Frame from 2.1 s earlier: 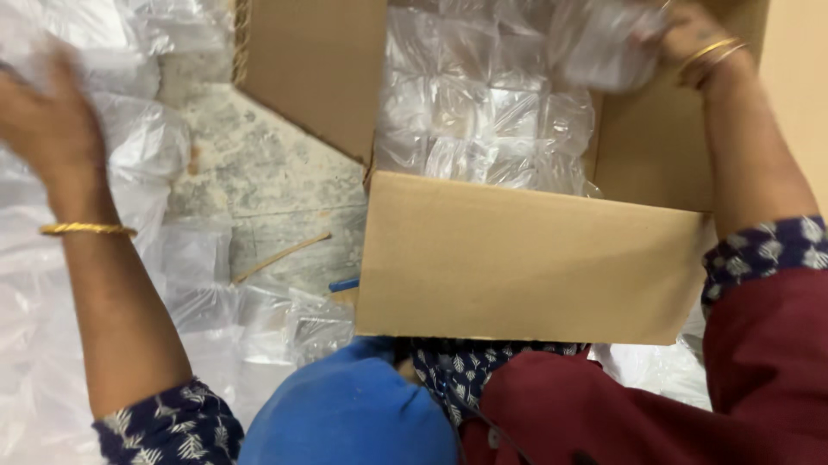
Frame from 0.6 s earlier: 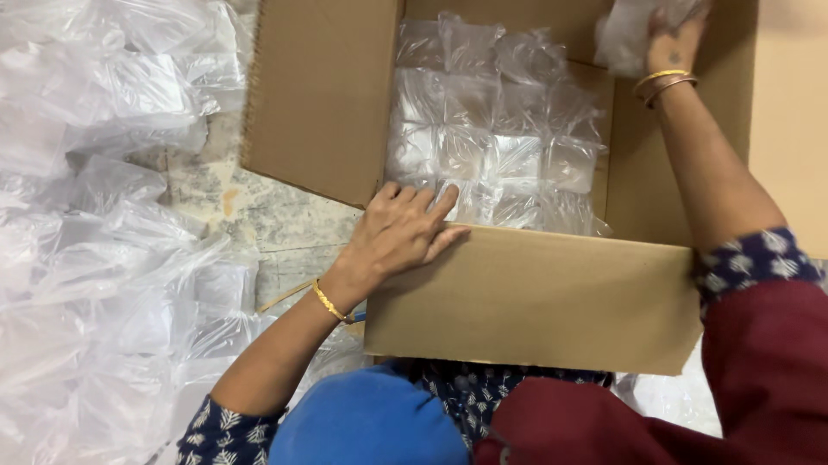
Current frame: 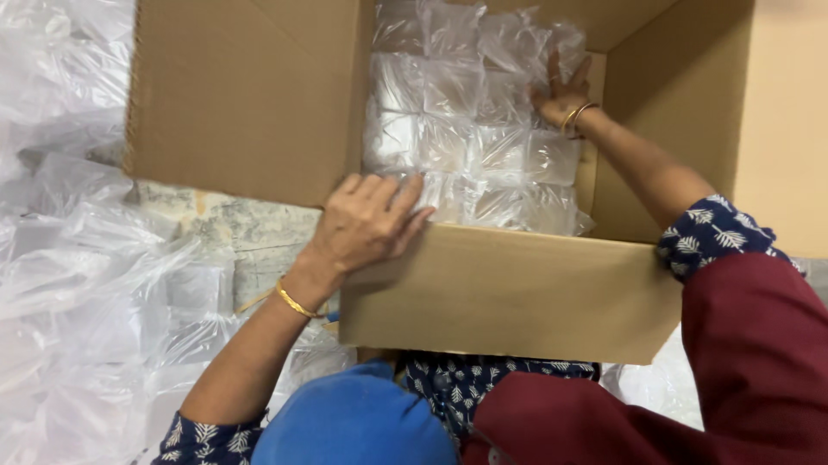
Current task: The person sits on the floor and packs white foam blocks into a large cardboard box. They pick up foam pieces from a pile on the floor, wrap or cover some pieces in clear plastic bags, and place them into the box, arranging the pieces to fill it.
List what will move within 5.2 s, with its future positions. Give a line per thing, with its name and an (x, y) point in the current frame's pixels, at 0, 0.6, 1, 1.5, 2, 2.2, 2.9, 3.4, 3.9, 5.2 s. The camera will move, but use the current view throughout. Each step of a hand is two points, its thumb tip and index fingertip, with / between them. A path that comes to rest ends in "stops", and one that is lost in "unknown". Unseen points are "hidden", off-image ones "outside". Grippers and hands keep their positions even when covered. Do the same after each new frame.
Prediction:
large cardboard box: (517, 168) (479, 239) (479, 239) (479, 239) (526, 173) (525, 173) (522, 171) (530, 185) stops
bagged white foam block: (554, 62) (549, 40) stops
bagged white foam block: hidden outside outside (540, 115) (616, 172) (597, 206) (594, 215) (585, 213) (604, 203) (604, 203)
bagged white foam block: hidden hidden hidden hidden hidden hidden hidden hidden (42, 242) (67, 387)
left hand: (429, 210)/(417, 176) (22, 281)/outside outside (412, 256)/(357, 195) (422, 242)/(402, 208) (425, 243)/(405, 207) (431, 244)/(410, 208) (167, 221)/(100, 194) (125, 256)/(52, 220) (82, 444)/outside
right hand: (524, 92)/(555, 49) (546, 160)/(536, 129) (543, 200)/(524, 154) (566, 148)/(607, 63) (594, 162)/(611, 152) (572, 189)/(594, 173) (583, 185)/(591, 185) (566, 176)/(579, 176) (553, 142)/(567, 125) (278, 378)/outside

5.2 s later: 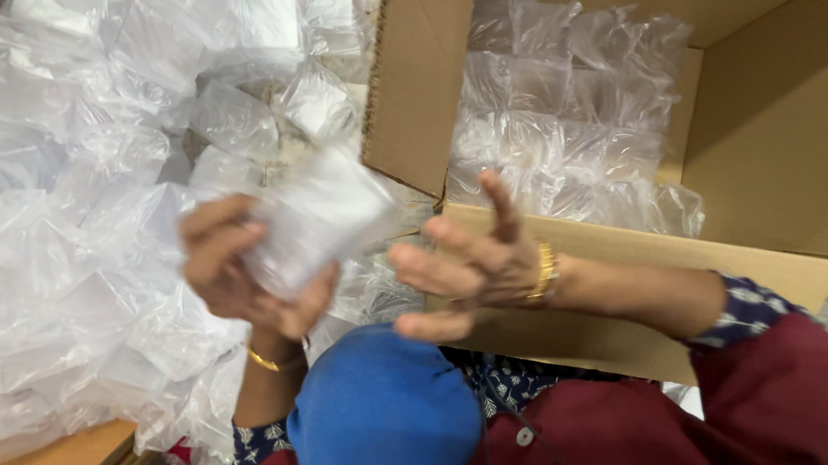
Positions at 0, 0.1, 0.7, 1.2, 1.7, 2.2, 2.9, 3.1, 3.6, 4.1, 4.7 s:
bagged white foam block: (321, 222) (367, 247) (626, 84) (674, 167) (671, 168) (675, 168) (685, 167) stops
bagged white foam block: hidden hidden hidden hidden hidden (280, 310) (540, 212) (534, 210) (538, 207) (692, 62) (687, 103)
left hand: (312, 262)/(254, 224) (349, 292)/(301, 228) (356, 188)/(348, 180) (429, 223)/(420, 197) (378, 208)/(359, 182) (282, 292)/(184, 247) (544, 278)/(523, 153) (536, 264)/(507, 154) (547, 268)/(529, 175) (561, 252)/(554, 177) (560, 256)/(559, 195)
right hand: (409, 267)/(399, 304) (381, 269)/(356, 307) (650, 159)/(705, 61) (648, 183)/(665, 128) (658, 131)/(670, 126) (584, 164)/(675, 86) (548, 274)/(568, 175) (553, 264)/(565, 170) (563, 227)/(551, 161) (655, 115)/(688, 51) (652, 115)/(676, 64)

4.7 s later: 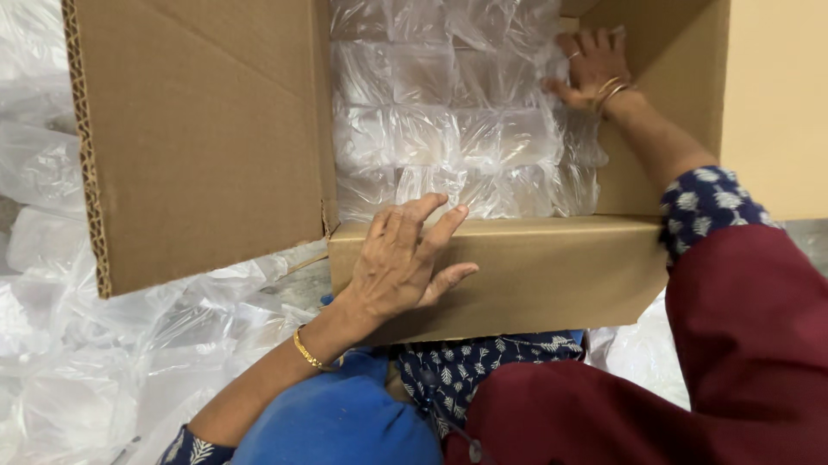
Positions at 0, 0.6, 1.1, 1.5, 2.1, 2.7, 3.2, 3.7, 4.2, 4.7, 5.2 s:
large cardboard box: (505, 155) (505, 155) (505, 155) (505, 155) (505, 155) (500, 154) (496, 157) (488, 144) (410, 208) stops
bagged white foam block: (573, 71) (570, 85) (577, 95) (577, 95) (577, 95) (577, 95) (577, 95) (577, 95) hidden hidden hidden
bagged white foam block: (133, 145) (133, 145) (177, 124) (53, 161) (502, 51) (592, 34) (594, 33) (583, 38) hidden hidden hidden
bagged white foam block: hidden hidden hidden hidden hidden hidden hidden hidden (150, 258) (177, 256) (255, 232)
left hand: (472, 268)/(456, 208) (343, 330)/(296, 332) (227, 156)/(157, 93) (106, 170)/(21, 201) (435, 227)/(412, 156) (421, 225)/(397, 190) (423, 215)/(400, 186) (367, 142)/(346, 157) (200, 251)/(123, 209) (211, 254)/(157, 213) (299, 307)/(138, 233)
right hand: (543, 87)/(557, 33) (542, 61)/(559, 43) (508, 273)/(502, 145) unknown

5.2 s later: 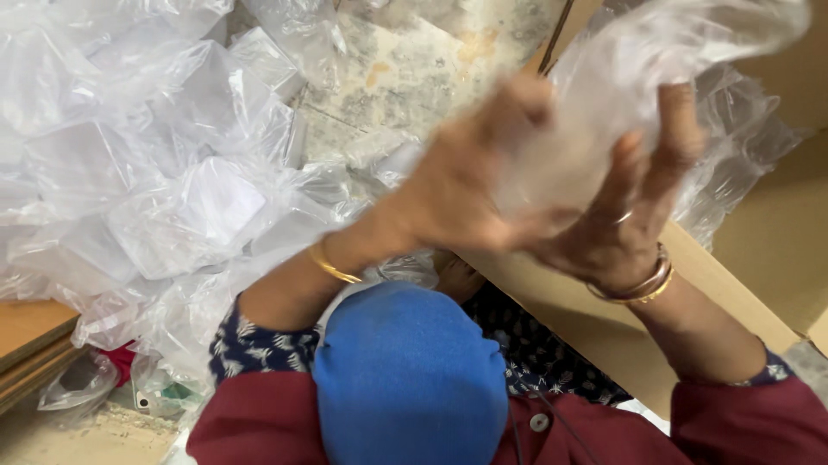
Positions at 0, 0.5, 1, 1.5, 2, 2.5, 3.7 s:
bagged white foam block: (595, 116) (553, 107) (551, 108) (549, 111) (549, 111) hidden hidden
bagged white foam block: (392, 160) (411, 182) (610, 83) (597, 66) (567, 82) hidden hidden
bagged white foam block: (300, 35) (300, 35) (300, 35) (294, 30) (367, 30) (695, 145) (622, 148)
left hand: (569, 195)/(542, 66) (416, 209)/(429, 155) (555, 163)/(571, 101) (319, 29)/outside (384, 59)/outside (587, 144)/(666, 145) (601, 215)/(627, 132)
right hand: (518, 244)/(640, 129) (535, 119)/(542, 85) (622, 171)/(712, 56) (623, 37)/(644, 20) (592, 49)/(639, 1) (678, 194)/outside (687, 125)/(627, 87)

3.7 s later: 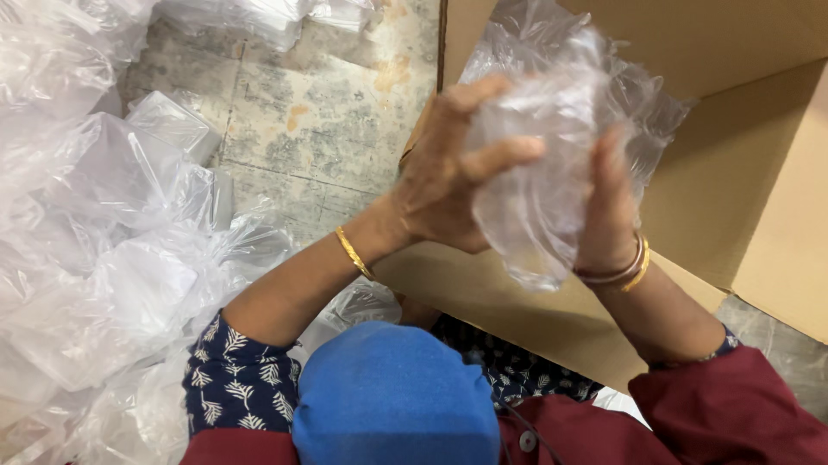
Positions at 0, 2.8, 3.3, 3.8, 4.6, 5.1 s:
bagged white foam block: hidden hidden hidden (499, 21) (509, 6) (509, 6)
bagged white foam block: hidden hidden hidden hidden (349, 97) (239, 35)
right hand: (592, 138)/(535, 105) (728, 49)/outside (506, 30)/(514, 11) (467, 36)/outside (529, 155)/(520, 136) (505, 130)/(523, 72)

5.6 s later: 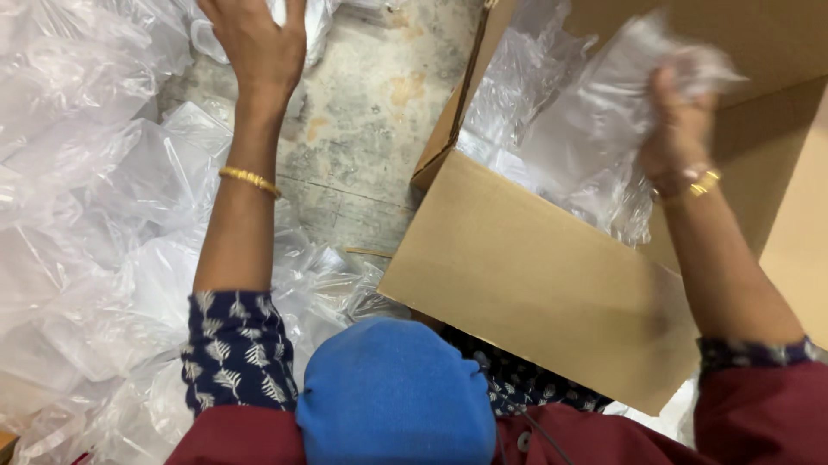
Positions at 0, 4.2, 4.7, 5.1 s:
bagged white foam block: hidden hidden (650, 111) (599, 171)
right hand: (652, 85)/(681, 82) (559, 96)/(576, 87) (721, 113)/(713, 79) (609, 154)/(616, 162)

